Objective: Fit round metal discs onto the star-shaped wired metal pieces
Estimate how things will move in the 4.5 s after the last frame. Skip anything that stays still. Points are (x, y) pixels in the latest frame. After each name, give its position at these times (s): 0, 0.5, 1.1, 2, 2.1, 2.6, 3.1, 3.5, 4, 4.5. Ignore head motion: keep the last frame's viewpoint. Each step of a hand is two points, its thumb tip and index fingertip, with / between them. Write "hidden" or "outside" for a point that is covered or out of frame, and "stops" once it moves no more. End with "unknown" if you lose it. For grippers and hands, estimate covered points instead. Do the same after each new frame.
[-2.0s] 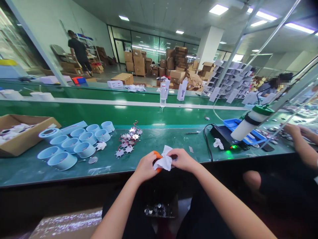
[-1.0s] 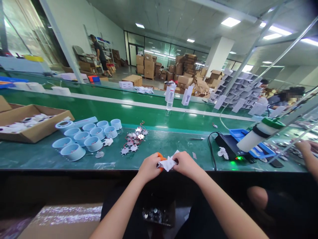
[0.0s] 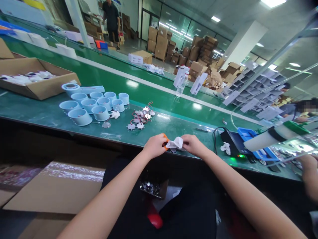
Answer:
right hand: (182, 144)/(179, 147) (180, 149)/(179, 150) (181, 151)/(180, 152) (180, 152)/(180, 150) (180, 152)/(179, 150) (179, 151)/(179, 150) (179, 151)/(179, 151) (180, 150)/(178, 149) (180, 149)/(179, 149) (182, 148)/(180, 149)

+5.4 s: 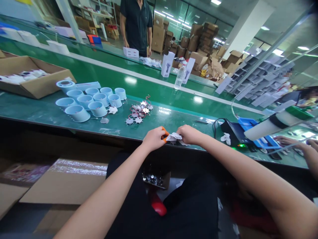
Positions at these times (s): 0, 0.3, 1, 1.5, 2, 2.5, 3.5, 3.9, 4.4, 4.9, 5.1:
white tissue: (174, 137) (175, 135) (177, 134) (178, 135) (181, 134) (182, 135) (180, 143) stops
right hand: (183, 138)/(180, 141) (181, 137)/(179, 139) (179, 138)/(178, 137) (182, 136)/(179, 138) (178, 135)/(179, 135) (179, 133)/(180, 134) (183, 142)/(182, 143) stops

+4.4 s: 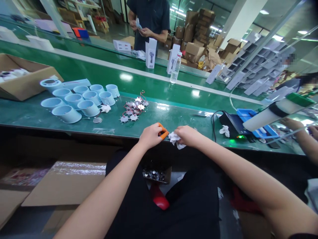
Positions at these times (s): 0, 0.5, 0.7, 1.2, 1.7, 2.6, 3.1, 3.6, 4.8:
white tissue: (176, 139) (175, 139) (176, 138) (180, 132) (187, 130) (186, 163) (159, 158) (161, 156) (163, 163)
star-shaped wired metal piece: (170, 136) (170, 136) (170, 135) (171, 134) (170, 134) (174, 96) (178, 93) stops
left hand: (166, 134)/(167, 133) (165, 134)/(166, 133) (166, 134)/(166, 133) (166, 134)/(166, 133) (165, 133)/(165, 134) (175, 90)/(172, 90) (158, 99)/(161, 95) (149, 174)/(152, 169) (157, 164)/(155, 160)
right hand: (180, 140)/(178, 137) (179, 139)/(177, 137) (180, 139)/(178, 137) (181, 135)/(181, 135) (187, 129)/(185, 127) (185, 163)/(188, 162) (164, 160)/(160, 158) (164, 158)/(165, 157) (162, 165)/(165, 163)

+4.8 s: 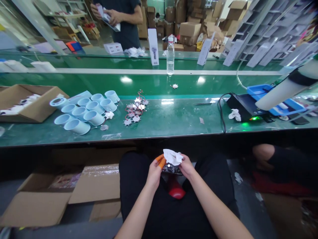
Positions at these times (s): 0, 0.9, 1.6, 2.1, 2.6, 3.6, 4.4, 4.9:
white tissue: (172, 157) hidden (175, 164) (170, 160) (176, 161) (178, 166) (179, 175) (177, 175)
left hand: (166, 159)/(165, 155) (175, 171)/(173, 170) (169, 167)/(167, 163) (163, 163)/(161, 160) (167, 170)/(166, 165) (167, 162)/(170, 157) (177, 176)/(175, 167) (180, 179)/(177, 168)

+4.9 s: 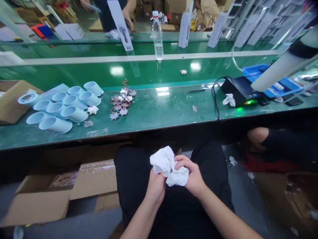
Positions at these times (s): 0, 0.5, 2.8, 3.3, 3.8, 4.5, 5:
white tissue: (169, 167) (170, 165) (228, 87) (202, 76) (205, 91) stops
star-shaped wired metal piece: hidden hidden hidden hidden hidden (119, 104) (152, 117)
small grey square sheet: (195, 108) (195, 108) (195, 108) (195, 108) (195, 108) (195, 108) (198, 117)
left hand: (173, 169)/(170, 159) (164, 167)/(166, 158) unknown
right hand: (170, 180)/(175, 172) (174, 174)/(176, 169) (233, 82)/(229, 81) (211, 79)/(206, 76) (206, 104)/(200, 101) (195, 114)/(192, 109) (203, 120)/(203, 124)

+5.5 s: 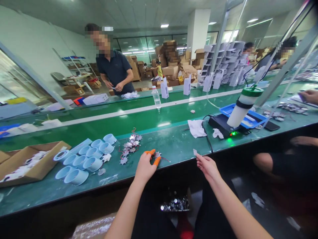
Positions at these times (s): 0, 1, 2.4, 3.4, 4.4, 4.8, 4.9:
star-shaped wired metal piece: (158, 155) (162, 155) (164, 157) (167, 160) (168, 161) stops
small grey square sheet: (195, 152) hidden (180, 156) (171, 159) stops
left hand: (158, 157)/(155, 152) (196, 162)/(196, 150) (165, 159)/(166, 153) (165, 161)/(167, 155) (166, 160)/(167, 157) stops
right hand: (195, 154)/(200, 158) (203, 154)/(203, 161) (179, 158)/(181, 158) (170, 160)/(172, 162) (171, 159)/(175, 160) (170, 161)/(173, 161) (171, 162)/(173, 162)

